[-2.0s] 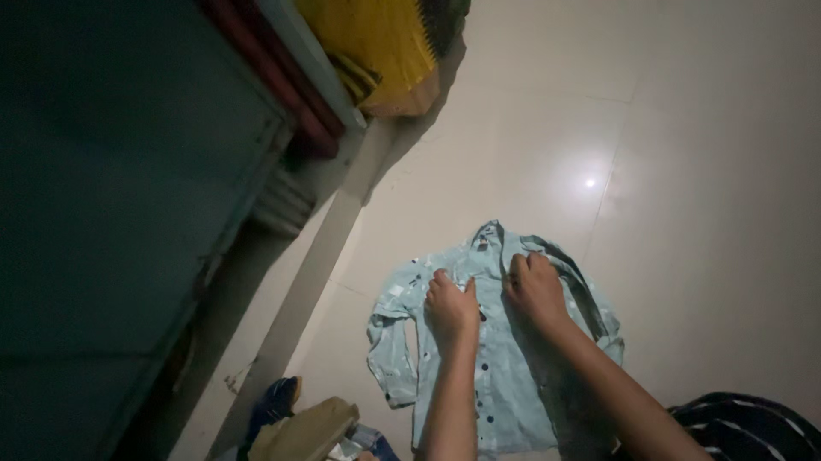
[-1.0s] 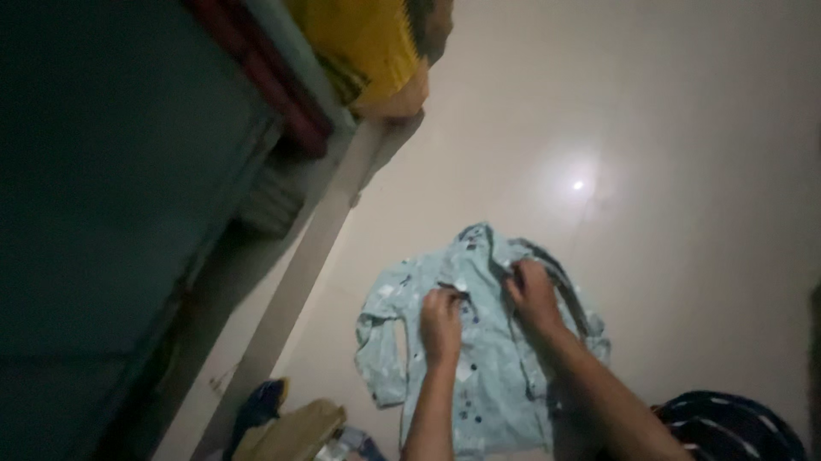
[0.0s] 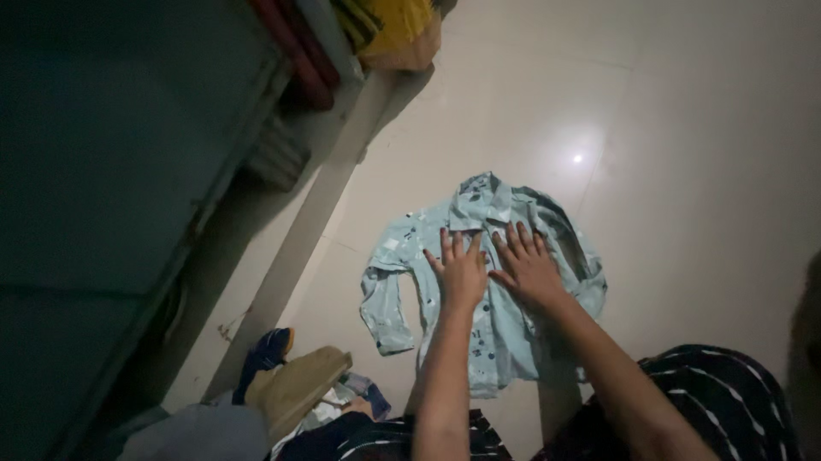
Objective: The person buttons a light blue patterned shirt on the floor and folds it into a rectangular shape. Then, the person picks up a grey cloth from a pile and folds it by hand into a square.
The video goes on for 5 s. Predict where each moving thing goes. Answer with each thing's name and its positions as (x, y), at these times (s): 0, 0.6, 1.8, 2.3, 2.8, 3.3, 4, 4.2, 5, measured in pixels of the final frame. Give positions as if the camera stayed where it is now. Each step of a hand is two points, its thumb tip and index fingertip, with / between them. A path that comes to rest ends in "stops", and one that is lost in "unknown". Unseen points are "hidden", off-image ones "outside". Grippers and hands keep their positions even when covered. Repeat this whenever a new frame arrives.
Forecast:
light blue patterned shirt: (488, 289) (490, 287) (498, 290) (499, 293) (505, 293) (510, 297) (505, 289) (506, 290) (498, 281)
left hand: (483, 255)/(476, 233) (473, 356)/(465, 349) (443, 355)/(419, 347) (559, 379)/(554, 366) (558, 400)/(550, 386) (557, 416)/(582, 383) (497, 325)/(489, 310) (481, 332)/(454, 308) (539, 361)/(529, 323)
right hand: (493, 272)/(497, 234) (533, 350)/(550, 339) (581, 334)/(597, 317) (568, 287)/(565, 276) (534, 225)/(532, 193) (479, 247)/(487, 230) (466, 239)/(457, 222) (439, 261)/(437, 225) (513, 260)/(527, 225)

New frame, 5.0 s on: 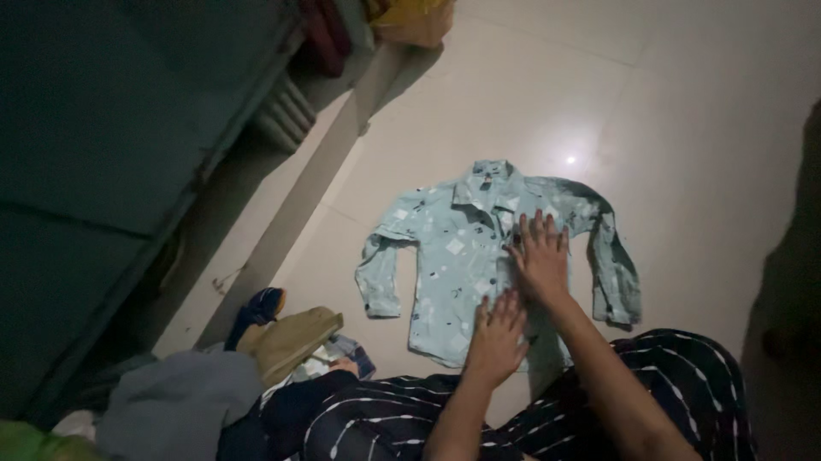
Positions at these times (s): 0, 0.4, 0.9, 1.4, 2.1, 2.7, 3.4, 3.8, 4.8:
light blue patterned shirt: (493, 266) (492, 265) (498, 284) (502, 276) (499, 275) (500, 272) (497, 270) (497, 281) (492, 278)
left hand: (526, 344)/(519, 308) (534, 356)/(532, 322) (522, 320)/(513, 292) (525, 332)/(508, 276) (500, 271)/(488, 254) (504, 279)/(490, 249) (508, 282)/(495, 249) (510, 289)/(497, 256) (477, 222)/(465, 214)
right hand: (508, 247)/(524, 215) (509, 248)/(520, 216) (514, 233)/(514, 211) (502, 202)/(494, 200) (520, 229)/(519, 226) (492, 216)/(496, 202) (558, 251)/(545, 246) (544, 275)/(532, 270) (486, 218)/(492, 212)

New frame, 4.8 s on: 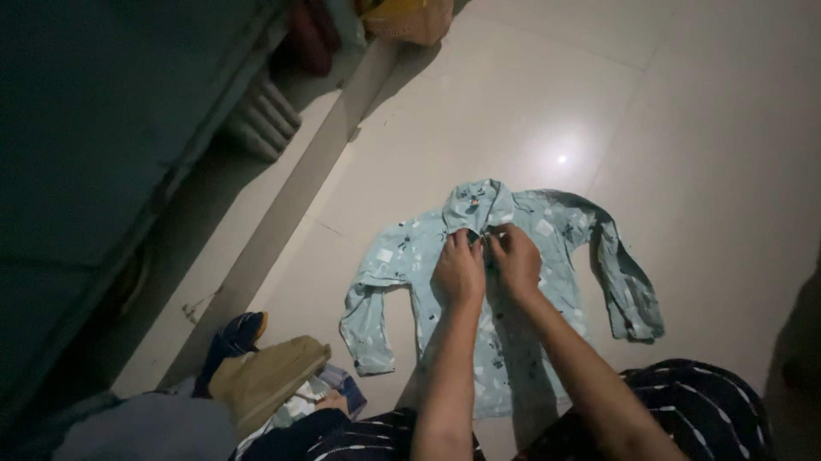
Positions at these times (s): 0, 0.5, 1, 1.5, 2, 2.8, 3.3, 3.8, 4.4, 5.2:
left hand: (478, 242)/(465, 232) (477, 244)/(472, 227) (479, 239)/(475, 226) (480, 231)/(476, 227) stops
right hand: (489, 237)/(495, 230) (488, 230)/(492, 225) (501, 231)/(499, 227) (489, 225)/(495, 227) (501, 225)/(499, 225) (495, 229)/(494, 229) stops

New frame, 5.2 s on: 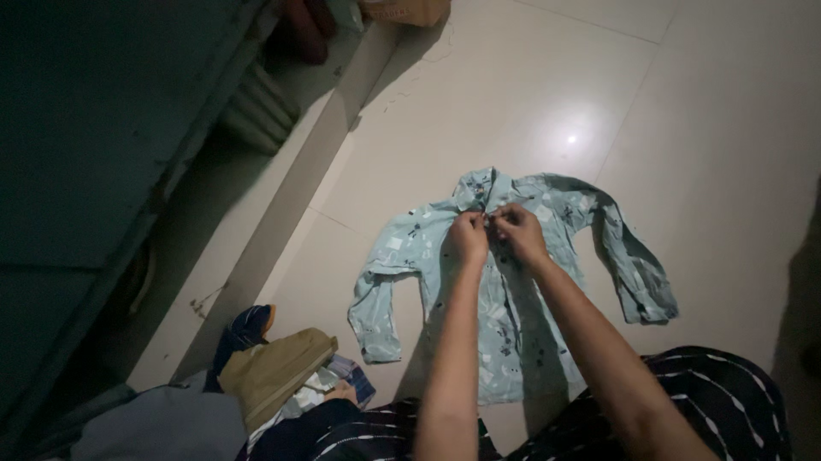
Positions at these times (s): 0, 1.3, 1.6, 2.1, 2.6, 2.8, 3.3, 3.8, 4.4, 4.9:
left hand: (481, 214)/(479, 217) (493, 297)/(485, 266) (495, 299)/(479, 263) (496, 297)/(485, 266) (491, 300)/(479, 273) (490, 295)/(472, 260) (492, 264)/(487, 261) stops
right hand: (494, 218)/(495, 216) (492, 266)/(504, 257) (500, 255)/(506, 252) (500, 261)/(502, 258) (491, 273)/(503, 259) (494, 264)/(505, 254) (499, 262)/(504, 261) (506, 256)/(506, 257) (507, 256)/(505, 258) (502, 264)/(503, 263)

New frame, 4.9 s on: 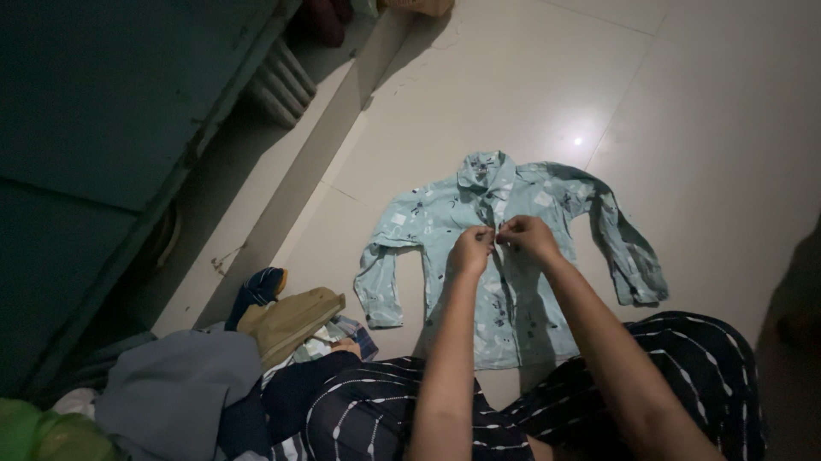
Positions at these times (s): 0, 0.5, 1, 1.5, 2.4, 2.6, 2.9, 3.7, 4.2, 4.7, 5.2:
light blue patterned shirt: (502, 260) (500, 258) (500, 258) (499, 255) (500, 257) (501, 253) (493, 239) stops
left hand: (490, 230)/(491, 231) (490, 229)/(489, 228) (491, 230)/(490, 227) (496, 230)/(488, 218) (472, 249)/(459, 223) (478, 257)/(466, 224) (476, 247)/(468, 213) (499, 310)/(482, 260) (485, 273)/(485, 265) (492, 265)/(487, 263) (491, 261)/(488, 261)
right hand: (502, 234)/(504, 234) (504, 239)/(505, 233) (505, 232)/(504, 233) (507, 231)/(506, 233) (511, 243)/(505, 216) (491, 234)/(487, 202) (487, 220)/(483, 188) (492, 281)/(497, 251) (500, 270)/(509, 264) (502, 265)/(506, 263) (504, 264)/(506, 262)

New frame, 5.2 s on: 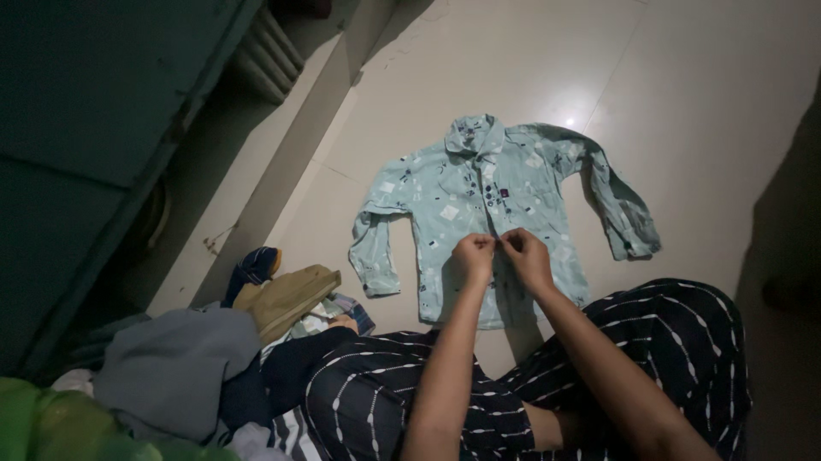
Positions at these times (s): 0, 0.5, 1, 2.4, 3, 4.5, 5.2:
left hand: (492, 239)/(489, 238) (492, 241)/(493, 241) (491, 241)/(492, 239) (497, 236)/(498, 241) (488, 237)/(479, 214) (497, 277)/(493, 214) (490, 293)/(478, 214)
right hand: (505, 241)/(507, 239) (508, 239)/(505, 241) (504, 242)/(505, 242) (511, 239)/(510, 240) (518, 236)/(519, 228) (505, 253)/(502, 244) (492, 262)/(492, 223)

